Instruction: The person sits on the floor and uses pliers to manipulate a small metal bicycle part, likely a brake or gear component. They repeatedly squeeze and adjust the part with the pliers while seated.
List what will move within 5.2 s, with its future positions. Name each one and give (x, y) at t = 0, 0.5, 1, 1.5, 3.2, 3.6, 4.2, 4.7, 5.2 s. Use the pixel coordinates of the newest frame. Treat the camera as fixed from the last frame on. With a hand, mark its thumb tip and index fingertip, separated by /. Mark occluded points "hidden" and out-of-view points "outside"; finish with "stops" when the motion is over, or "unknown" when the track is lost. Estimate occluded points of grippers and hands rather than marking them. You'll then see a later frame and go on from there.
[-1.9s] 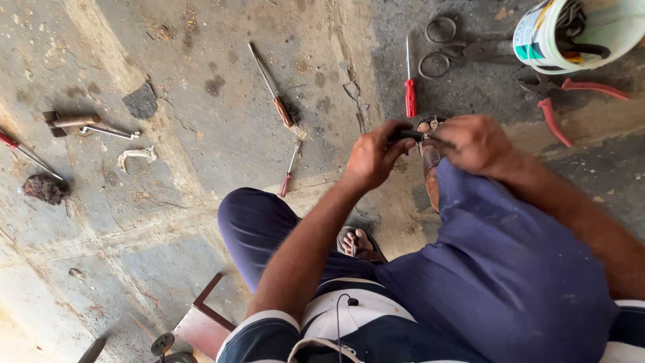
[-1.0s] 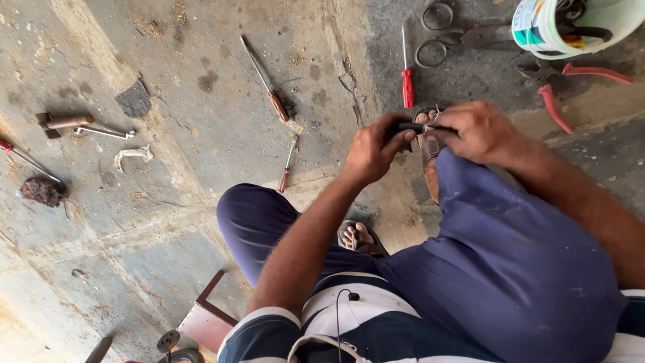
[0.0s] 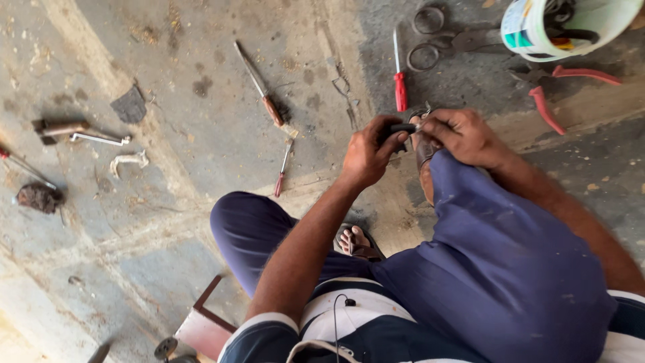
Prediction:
black brake lever with cable end: (400, 130) (443, 131) (446, 153) (403, 156) (103, 348) hidden hidden hidden hidden
red-handled pliers: (546, 83) (546, 83) (546, 83) (546, 83) hidden hidden (555, 102) (492, 120) (402, 52)
small thin red-handled screwdriver: (283, 169) (283, 169) (283, 169) (283, 169) (283, 169) (283, 169) (283, 169) (284, 149) (276, 102)
thin bent cable wire: (427, 109) (460, 108) (461, 120) (440, 125) hidden hidden (423, 94) stops
left hand: (404, 134)/(398, 121) (448, 128)/(442, 118) (447, 138)/(449, 137) (403, 137)/(407, 136) (89, 331)/(88, 332) (255, 186)/(243, 175) (299, 158)/(277, 155) (284, 155)/(280, 153) (278, 106)/(262, 101)
right hand: (426, 128)/(420, 124) (472, 131)/(468, 120) (483, 149)/(483, 139) (467, 134)/(466, 127) (443, 97)/(456, 91) (505, 106)/(518, 100) (538, 113)/(554, 103) (468, 165)/(465, 132) (378, 50)/(378, 33)

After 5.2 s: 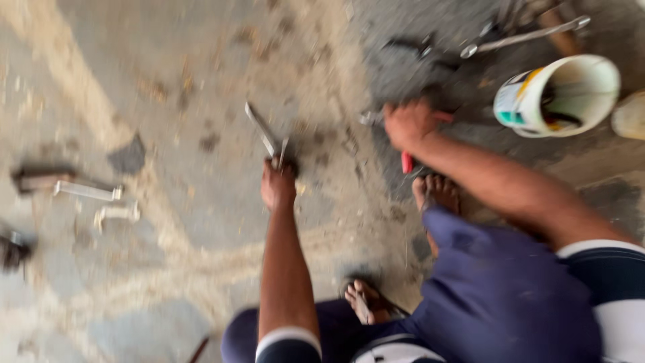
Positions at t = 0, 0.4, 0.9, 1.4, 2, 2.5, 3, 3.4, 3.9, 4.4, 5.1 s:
black brake lever clamp with silver bolt: hidden (504, 23) (504, 23) (504, 23) (461, 35) (415, 126) (420, 166) (423, 170) (425, 171) (424, 172) (422, 177)
red-handled pliers: (403, 118) (390, 120) (450, 107) outside (510, 14) stops
small thin red-handled screwdriver: (282, 156) (327, 172) hidden hidden hidden hidden hidden hidden hidden hidden hidden
brown-handled long screwdriver: (264, 133) (324, 164) (456, 79) hidden hidden hidden hidden hidden hidden hidden hidden
bright red-handled screwdriver: (406, 156) (394, 147) (442, 128) outside outside hidden hidden hidden hidden hidden hidden
left hand: (289, 164)/(272, 158) (340, 178)/(339, 166) (440, 164)/(419, 130) (371, 204)/(363, 193) (384, 197)/(377, 185) (385, 169)/(383, 160) (415, 176)/(411, 162) (416, 179)/(413, 172) (416, 184)/(413, 176) (420, 189)/(409, 170) (428, 194)/(415, 165)
right hand: (391, 123)/(391, 108) (385, 125)/(387, 104) (441, 80)/(435, 72) outside (446, 38)/outside (416, 134)/(424, 114) (429, 173)/(430, 163) (432, 179)/(432, 169) (431, 183)/(433, 166) (431, 185)/(432, 167) (437, 189)/(433, 167)

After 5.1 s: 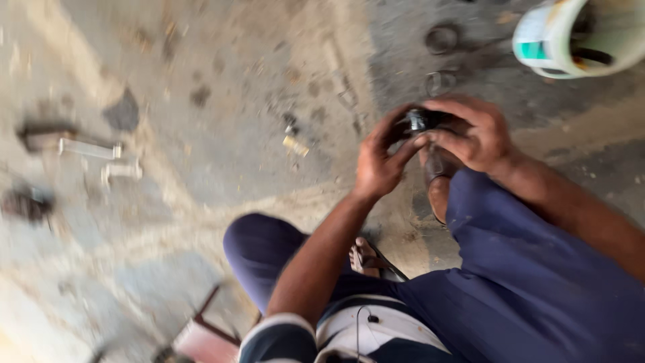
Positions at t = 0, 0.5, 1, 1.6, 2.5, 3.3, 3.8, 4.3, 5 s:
black brake lever clamp with silver bolt: (420, 120) (407, 143) (402, 147) (362, 200) (316, 335) outside (327, 356) outside (324, 345)
metal Allen key: hidden hidden hidden hidden (374, 343) outside outside outside (370, 338)
left hand: (423, 138)/(411, 105) (408, 147)/(409, 131) (417, 157)/(405, 136) (387, 206)/(368, 183) (322, 336)/(329, 299) outside/(322, 337) (355, 359)/(341, 323) outside/(322, 331) (348, 352)/(334, 312)
right hand: (434, 133)/(431, 107) (486, 107)/(491, 102) (539, 15)/(537, 7) (567, 101)/(565, 87) (374, 314)/(368, 305) (366, 333)/(364, 324) (381, 322)/(372, 328) (373, 329)/(365, 331) (366, 344)/(361, 318)

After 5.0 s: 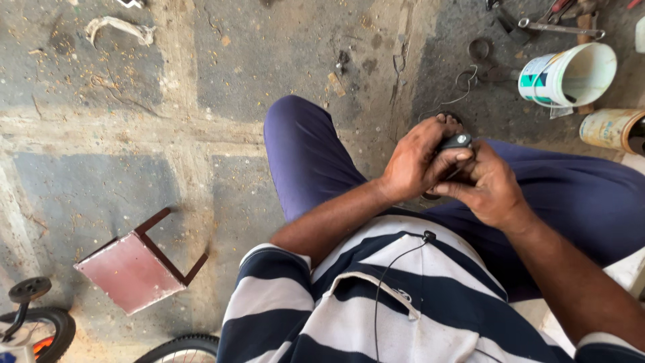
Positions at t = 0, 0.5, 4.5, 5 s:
black brake lever clamp with silver bolt: (457, 141) (458, 144) (347, 10) (342, 25)
red-handled pliers: (559, 6) hidden outside outside
left hand: (463, 156)/(456, 130) (462, 161)/(467, 131) (378, 10)/(358, 14) (363, 26)/(347, 26)
right hand: (441, 185)/(449, 161) (466, 159)/(448, 158) outside outside

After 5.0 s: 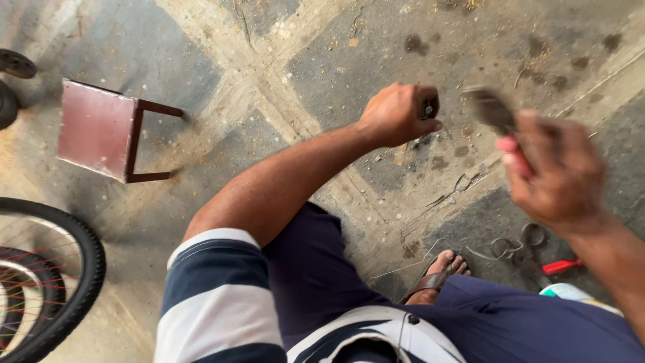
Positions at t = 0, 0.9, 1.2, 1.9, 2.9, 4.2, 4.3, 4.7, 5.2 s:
black brake lever clamp with silver bolt: (428, 107) (425, 105) (420, 107) (411, 115) (406, 111) (410, 120) stops
red-handled pliers: (507, 133) (637, 201) (620, 157) (506, 140) (525, 113) (466, 154) (545, 157) (594, 175) (600, 215)
left hand: (445, 124)/(431, 112) (435, 118)/(426, 106) (432, 123)/(427, 110) (421, 135)/(419, 122) (410, 70)/(427, 123) (423, 130)/(413, 124) (429, 133)/(419, 123) (430, 141)/(422, 124) (428, 143)/(422, 127)
right hand: (527, 156)/(532, 127) (532, 149)/(536, 136) (538, 147)/(549, 140) (524, 159)/(527, 137) (499, 156)/(545, 102) (494, 171)/(495, 157) (529, 157)/(539, 145) (526, 156)/(552, 134) (517, 173)/(520, 163)

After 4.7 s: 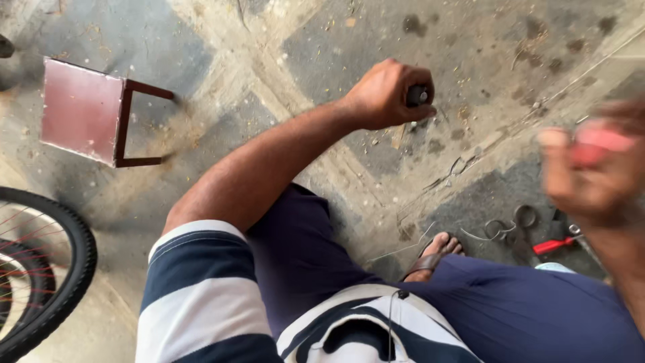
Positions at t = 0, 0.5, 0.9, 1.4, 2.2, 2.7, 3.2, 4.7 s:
black brake lever clamp with silver bolt: (417, 96) (417, 94) (414, 91) (406, 81) (418, 91) (411, 103) (415, 97) (422, 66)
red-handled pliers: (597, 141) (600, 180) (631, 176) (546, 91) (545, 145) (475, 124) (611, 162) (460, 126)
left hand: (433, 116)/(425, 99) (431, 118)/(425, 102) (430, 117)/(424, 98) (409, 45)/(413, 86) (430, 111)/(415, 92) (425, 121)/(408, 102) (429, 118)/(420, 94) (429, 53)/(427, 61)
right hand: (530, 125)/(557, 102) (521, 143)/(525, 132) (539, 140)/(555, 112) (515, 131)/(552, 100) (502, 137)/(521, 121) (511, 144)/(521, 129) (538, 140)/(553, 124) (469, 155)/(451, 139)

